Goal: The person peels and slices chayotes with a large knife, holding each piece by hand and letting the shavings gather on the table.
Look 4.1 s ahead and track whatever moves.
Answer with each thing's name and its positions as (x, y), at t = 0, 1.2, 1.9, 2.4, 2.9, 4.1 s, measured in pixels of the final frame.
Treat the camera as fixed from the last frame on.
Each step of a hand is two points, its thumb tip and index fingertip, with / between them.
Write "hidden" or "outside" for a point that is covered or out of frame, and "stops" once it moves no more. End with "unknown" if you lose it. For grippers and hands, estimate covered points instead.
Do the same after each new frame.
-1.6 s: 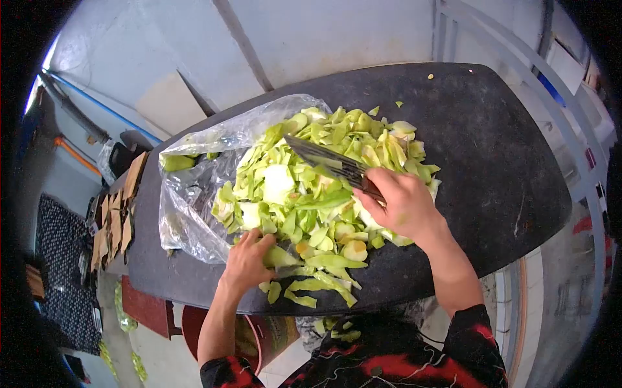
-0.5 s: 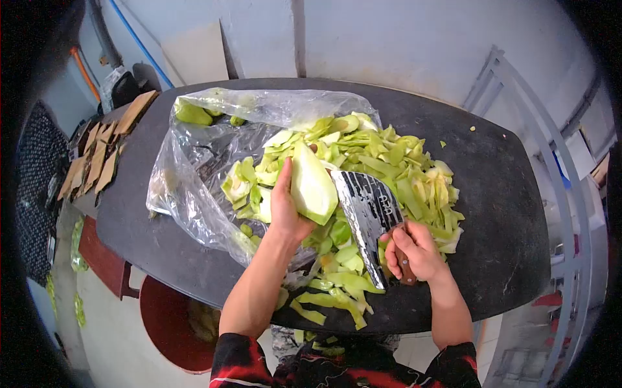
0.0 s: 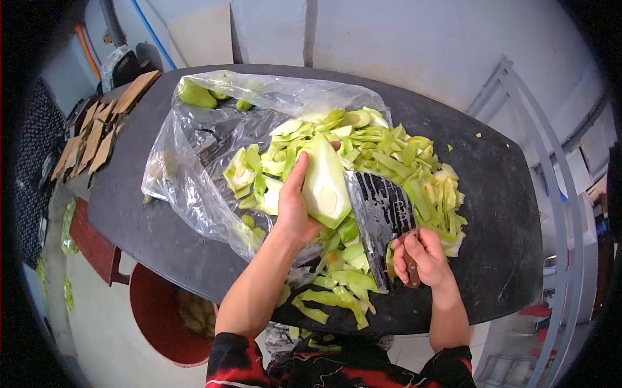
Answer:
large cleaver with wooden handle: (383, 223) (390, 212) (343, 244) (328, 254) (334, 248) (363, 217)
peeled chayote half: (326, 182) (360, 207) (304, 187) (295, 195) (314, 203) (340, 195)
left hand: (304, 153)/(336, 145) (340, 180)/(373, 181) (264, 180)/(299, 155) (256, 201)/(293, 162) (269, 206)/(310, 176) (368, 216)/(342, 159)
right hand: (409, 236)/(397, 248) (409, 231)/(395, 244) (369, 281)/(376, 261) (355, 286)/(364, 270) (356, 283)/(364, 265) (377, 262)/(387, 253)

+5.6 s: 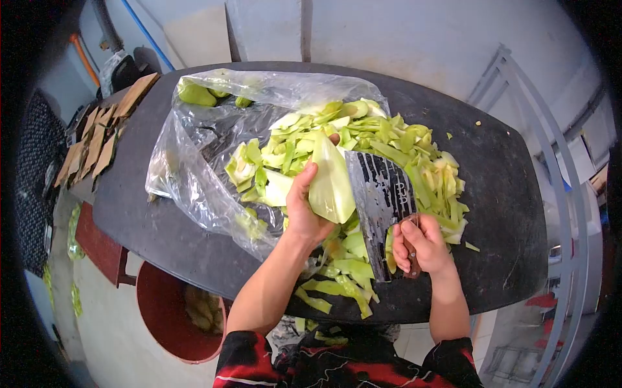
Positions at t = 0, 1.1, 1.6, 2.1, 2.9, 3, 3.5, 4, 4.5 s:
large cleaver with wooden handle: (385, 208) (387, 207) (389, 200) (392, 199) (339, 227) (336, 230) (342, 236) (357, 231) (391, 205)
peeled chayote half: (330, 181) (337, 186) (356, 201) (356, 190) (325, 189) (321, 189) (271, 179) (304, 180) (312, 177)
left hand: (313, 166)/(334, 140) (321, 176)/(340, 147) (350, 191)/(368, 164) (368, 187)/(357, 157) (302, 197)/(285, 149) (301, 202)/(280, 151) (234, 190)/(221, 144) (269, 178)/(278, 131) (270, 162)/(296, 131)
right hand: (404, 223)/(398, 234) (404, 223)/(409, 252) (402, 220)/(402, 252) (408, 216)/(404, 243) (363, 276)/(376, 258) (362, 277)/(375, 260) (365, 277)/(380, 268) (372, 266)/(386, 255) (397, 247)/(405, 248)

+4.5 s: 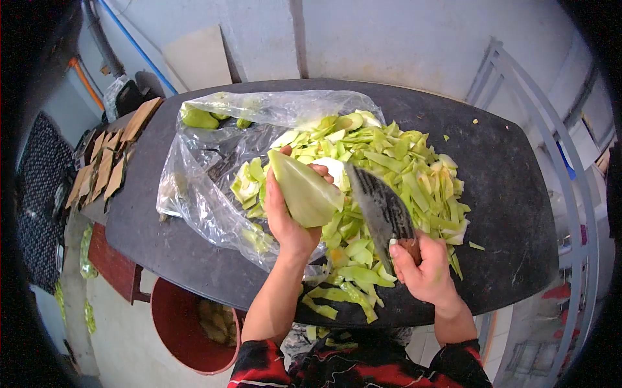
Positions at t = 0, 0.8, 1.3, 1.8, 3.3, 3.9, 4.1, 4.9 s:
large cleaver with wooden handle: (383, 211) (394, 205) (403, 202) (389, 208) (298, 249) (297, 249) (297, 250) (313, 266)
peeled chayote half: (305, 191) (317, 191) (163, 291) hidden hidden hidden hidden hidden
left hand: (266, 180)/(288, 150) (285, 175)/(306, 151) (152, 289)/(147, 277) (194, 309)/(195, 306) (504, 308)/(479, 307) (494, 310)/(467, 306) (497, 313)/(473, 309) (245, 120)/(236, 112)
right hand: (391, 251)/(400, 252) (399, 237)/(410, 242) (411, 238)/(419, 240) (403, 241)/(409, 243) (303, 280)/(300, 271) (305, 279)/(302, 270) (305, 278)/(302, 268) (326, 284)/(325, 276)

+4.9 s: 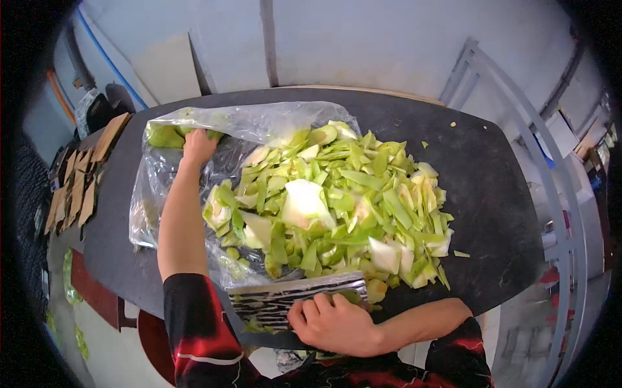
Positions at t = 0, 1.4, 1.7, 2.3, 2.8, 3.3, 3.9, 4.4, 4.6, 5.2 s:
large cleaver with wooden handle: (296, 300) (321, 261) (316, 261) (355, 194) (326, 258) (325, 255) (366, 179) (358, 192) (361, 191) (394, 197)
whole green chayote: (211, 135) (315, 200) (313, 207) (303, 201) (301, 209) (308, 211) (298, 202) (315, 345) (310, 382) hidden
left hand: (213, 137)/(203, 130) (334, 218)/(305, 177) (328, 224)/(301, 188) (310, 230)/(284, 184) (316, 222)/(297, 189) (308, 218)/(301, 195) (284, 212)/(260, 173) (298, 216)/(289, 201) (286, 249)/(282, 226) (277, 340)/(267, 333)
right hand: (312, 316)/(311, 308) (350, 274)/(361, 278) (343, 273)/(353, 272) (389, 226)/(396, 217) (361, 266)/(371, 267) (357, 259)/(366, 263) (393, 213)/(403, 208) (387, 226)/(397, 221) (390, 226)/(400, 220) (405, 220)/(417, 220)

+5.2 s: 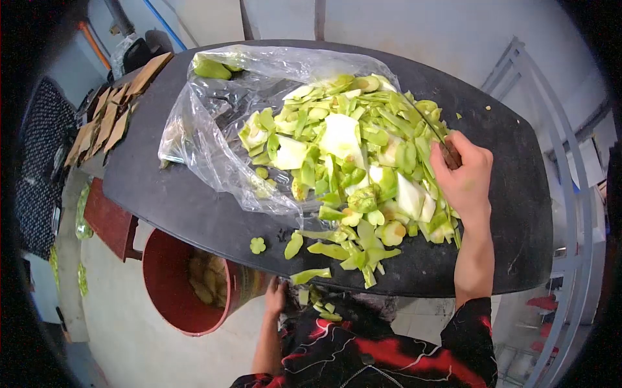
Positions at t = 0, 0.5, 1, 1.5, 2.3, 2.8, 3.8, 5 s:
large cleaver with wooden handle: (428, 126) (413, 125) (414, 124) (408, 128) (433, 232) (444, 266) (472, 279) (471, 278)
small bunch of chayote peel scraps: (329, 313) (329, 313) (329, 313) (329, 313) (329, 313) (329, 313) (329, 313) (333, 332)
left hand: (281, 282)/(273, 274) (316, 302)/(311, 283) (333, 305)/(339, 297) (322, 295)/(323, 290) (288, 304)/(288, 288) (310, 301)/(317, 292) (310, 300)/(311, 292) (332, 344)/(344, 326)
right hand: (435, 149)/(446, 152) (431, 155)/(444, 158) (438, 163)/(449, 160) (429, 160)/(443, 165) (436, 257)/(445, 268) (435, 290)/(441, 301) (456, 302)/(458, 311) (453, 301)/(456, 312)

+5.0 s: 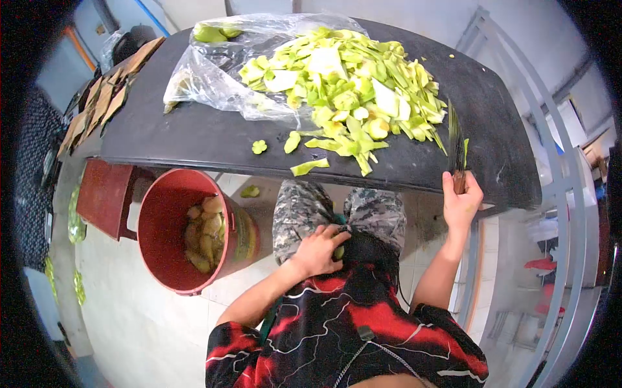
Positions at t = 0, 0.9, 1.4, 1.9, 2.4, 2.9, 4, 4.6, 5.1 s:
large cleaver with wooden handle: (456, 145) (453, 143) (429, 145) (380, 130) (387, 149) (382, 145) (370, 136) (432, 101) (440, 111)
whole green chayote: (250, 191) (250, 191) hidden hidden hidden hidden hidden (235, 202) (229, 198)
small bunch of chayote peel scraps: (338, 251) (319, 223) hidden hidden hidden hidden hidden hidden hidden
left hand: (340, 260)/(348, 235) (315, 229)/(316, 223) (251, 131)/(232, 103) (259, 207)/(265, 208) (282, 186)/(287, 187) (295, 176)/(300, 177) (252, 200)/(258, 196) (221, 199)/(225, 190) (216, 188)/(223, 179)
right hand: (448, 172)/(455, 186) (444, 173)/(451, 183) (427, 164)/(436, 174) (379, 149)/(383, 152) (384, 152)/(382, 153) (381, 152)/(382, 153) (379, 155)/(378, 149) (445, 119)/(446, 111) (447, 131)/(450, 127)

